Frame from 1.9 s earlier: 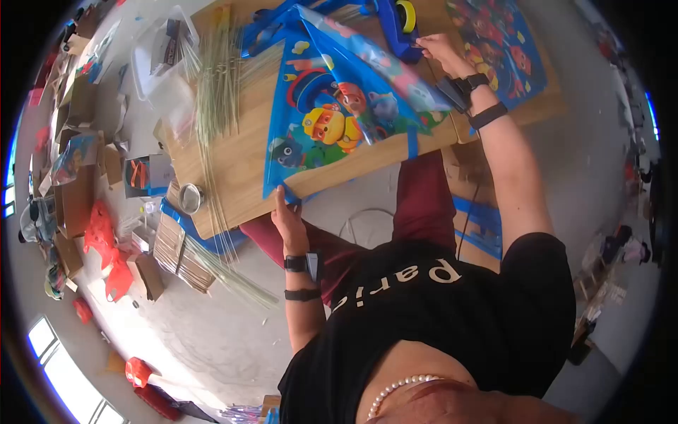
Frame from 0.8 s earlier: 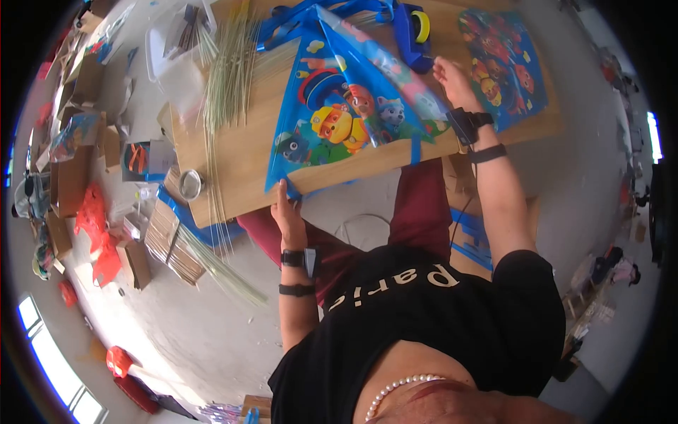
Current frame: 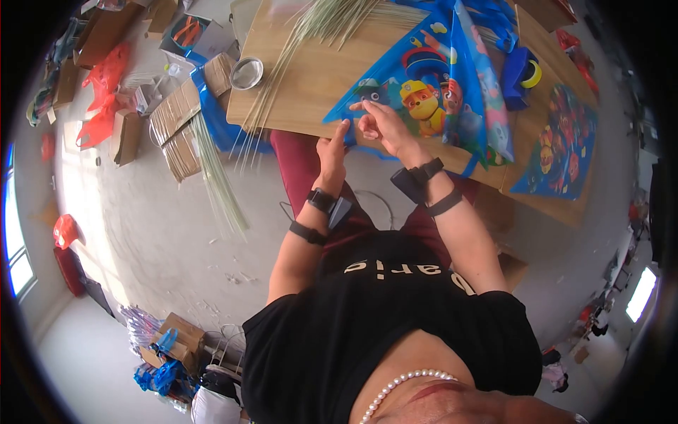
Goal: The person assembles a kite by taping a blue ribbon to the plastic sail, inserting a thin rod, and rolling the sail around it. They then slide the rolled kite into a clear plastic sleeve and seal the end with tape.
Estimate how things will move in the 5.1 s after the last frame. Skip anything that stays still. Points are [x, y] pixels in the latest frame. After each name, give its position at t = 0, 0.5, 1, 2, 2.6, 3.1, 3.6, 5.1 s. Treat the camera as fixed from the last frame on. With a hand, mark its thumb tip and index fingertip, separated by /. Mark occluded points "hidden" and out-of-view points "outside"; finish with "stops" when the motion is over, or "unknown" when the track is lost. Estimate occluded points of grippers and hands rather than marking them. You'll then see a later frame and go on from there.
blue cartoon kite sail: [440, 90] [437, 89] [438, 89] [438, 90] [437, 89] [438, 90] [435, 87] [438, 74]
blue ribbon: [351, 137] [350, 137] [351, 137] [352, 133] [352, 135] [352, 135] [348, 135] [373, 145]
left hand: [344, 123]/[345, 123] [344, 122]/[346, 122] [345, 122]/[346, 122] [347, 117]/[342, 116] [348, 117]/[341, 116] [348, 118]/[342, 117] [339, 140]/[338, 129] [348, 59]/[347, 56]
right hand: [367, 100]/[351, 109] [362, 104]/[348, 113] [360, 105]/[347, 111] [357, 113]/[347, 115] [343, 108]/[357, 88] [340, 101]/[358, 94] [386, 90]/[388, 81] [529, 112]/[532, 102]

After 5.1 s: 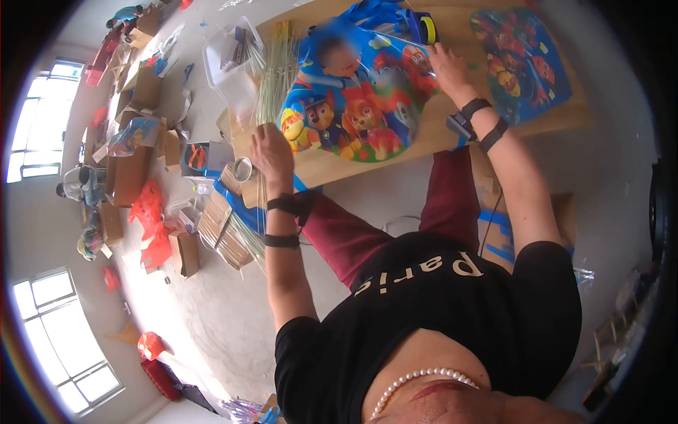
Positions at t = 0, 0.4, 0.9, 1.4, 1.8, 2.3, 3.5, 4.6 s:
blue ribbon: hidden hidden [496, 216] [496, 216] [482, 217] [489, 214] [533, 216] [508, 192]
left hand: [276, 130]/[274, 129] [361, 154]/[343, 138] [353, 151]/[345, 135] [429, 150]/[430, 148] [449, 165]/[451, 161] [465, 175]/[468, 170] [514, 224]/[510, 216] [397, 205]/[395, 198]
right hand: [434, 60]/[430, 51] [392, 132]/[395, 110] [409, 145]/[412, 126] [483, 220]/[483, 220] [476, 219]/[484, 225] [482, 216]/[481, 221] [527, 220]/[524, 214] [580, 184]/[575, 172]

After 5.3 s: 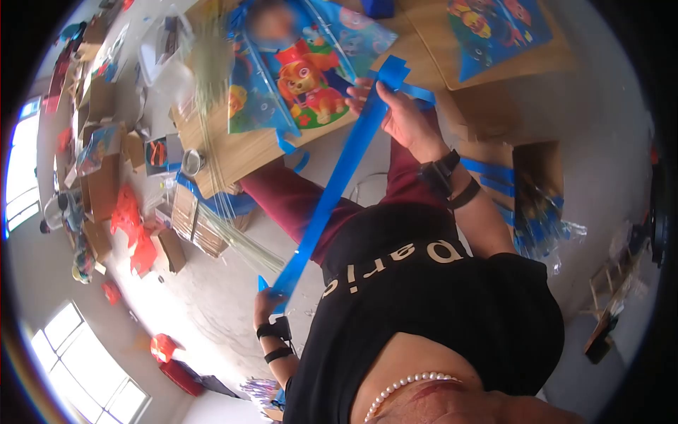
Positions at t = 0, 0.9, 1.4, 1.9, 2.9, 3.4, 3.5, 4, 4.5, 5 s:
blue ribbon: [339, 182] [339, 172] [344, 167] [358, 115] [349, 129] [348, 131] [348, 130] [349, 131] stops
left hand: [285, 300]/[278, 294] [337, 135]/[336, 130] [317, 136]/[321, 128] [361, 125]/[356, 129] [346, 128]/[347, 132] [344, 129]/[345, 134] [343, 129]/[344, 135] [339, 109]/[337, 118] stops
right hand: [382, 82]/[360, 84] [341, 132]/[344, 131] [352, 110]/[355, 111] [356, 89]/[357, 90] [340, 100]/[345, 89] [338, 105]/[343, 92] [338, 105]/[343, 92] [339, 104]/[344, 92] [342, 92]/[344, 90] [341, 93]/[344, 90]

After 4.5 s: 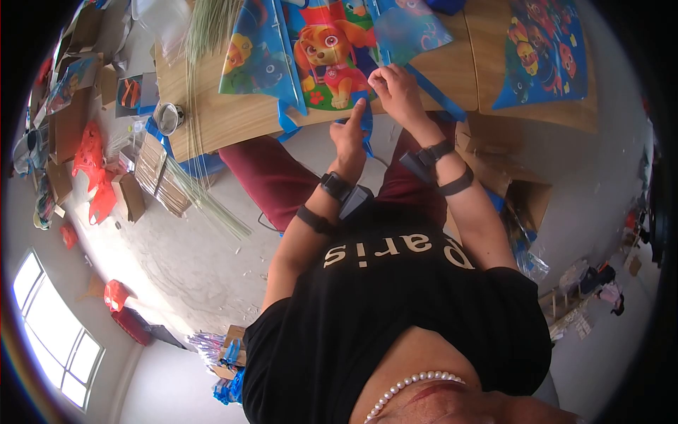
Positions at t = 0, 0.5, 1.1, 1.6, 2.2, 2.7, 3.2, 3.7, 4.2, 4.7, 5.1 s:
piece of clear tape: hidden hidden hidden hidden hidden hidden outside outside [457, 6] [438, 25] [366, 94]
right hand: [373, 80]/[376, 79] [372, 81]/[376, 79] [372, 81]/[376, 79] [372, 81]/[376, 79] [407, 50]/[405, 46] outside outside outside [460, 5]/[462, 9] [460, 22]/[447, 21] [384, 80]/[369, 90]

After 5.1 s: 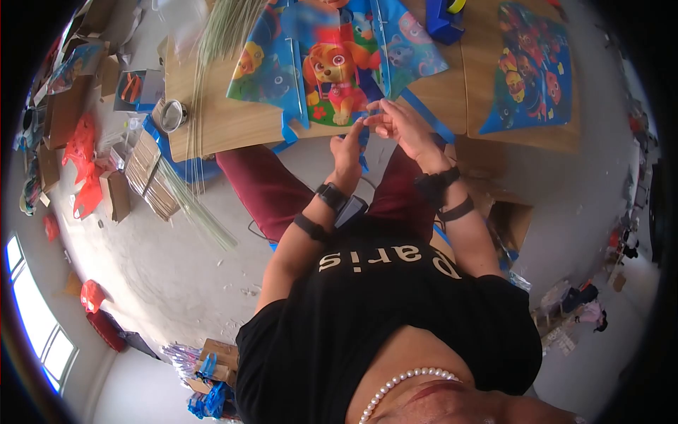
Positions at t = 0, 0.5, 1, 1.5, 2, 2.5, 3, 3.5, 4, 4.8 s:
blue ribbon: [363, 143] [364, 141] [364, 141] [363, 143] [363, 144] [363, 142] [364, 142] [365, 143] [363, 145] [342, 166]
left hand: [360, 120]/[357, 122] [360, 120]/[358, 123] [360, 120]/[358, 123] [360, 121]/[357, 123] [361, 121]/[358, 123] [359, 118]/[357, 124] [359, 119]/[355, 122] [359, 119]/[356, 123] [360, 121]/[356, 123] [332, 152]/[342, 147]
right hand: [386, 100]/[370, 109] [379, 104]/[364, 112] [374, 104]/[361, 110] [374, 106]/[361, 111] [374, 106]/[361, 111] [376, 109]/[362, 112] [378, 97]/[372, 85] [356, 107]/[373, 97] [355, 106]/[370, 93] [355, 111]/[364, 99]

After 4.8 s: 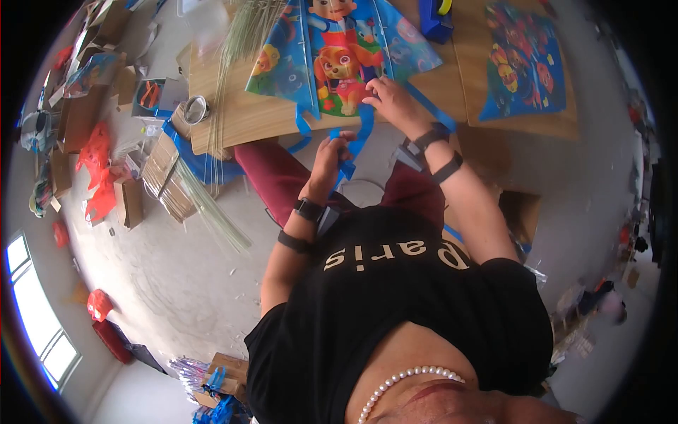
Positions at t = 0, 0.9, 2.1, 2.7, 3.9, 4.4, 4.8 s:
blue ribbon: [353, 152] [346, 168] [354, 159] stops
left hand: [344, 139]/[353, 135] [347, 129]/[355, 137] [341, 114]/[343, 118] [339, 114]/[342, 119] [339, 113]/[342, 120] [339, 114]/[340, 119] [339, 119]/[343, 125]
right hand: [363, 103]/[370, 91] [346, 110]/[351, 105] [375, 100]/[372, 97] [370, 121]/[366, 115] [369, 122]/[359, 111] [359, 118]/[348, 108] [358, 118]/[348, 108]

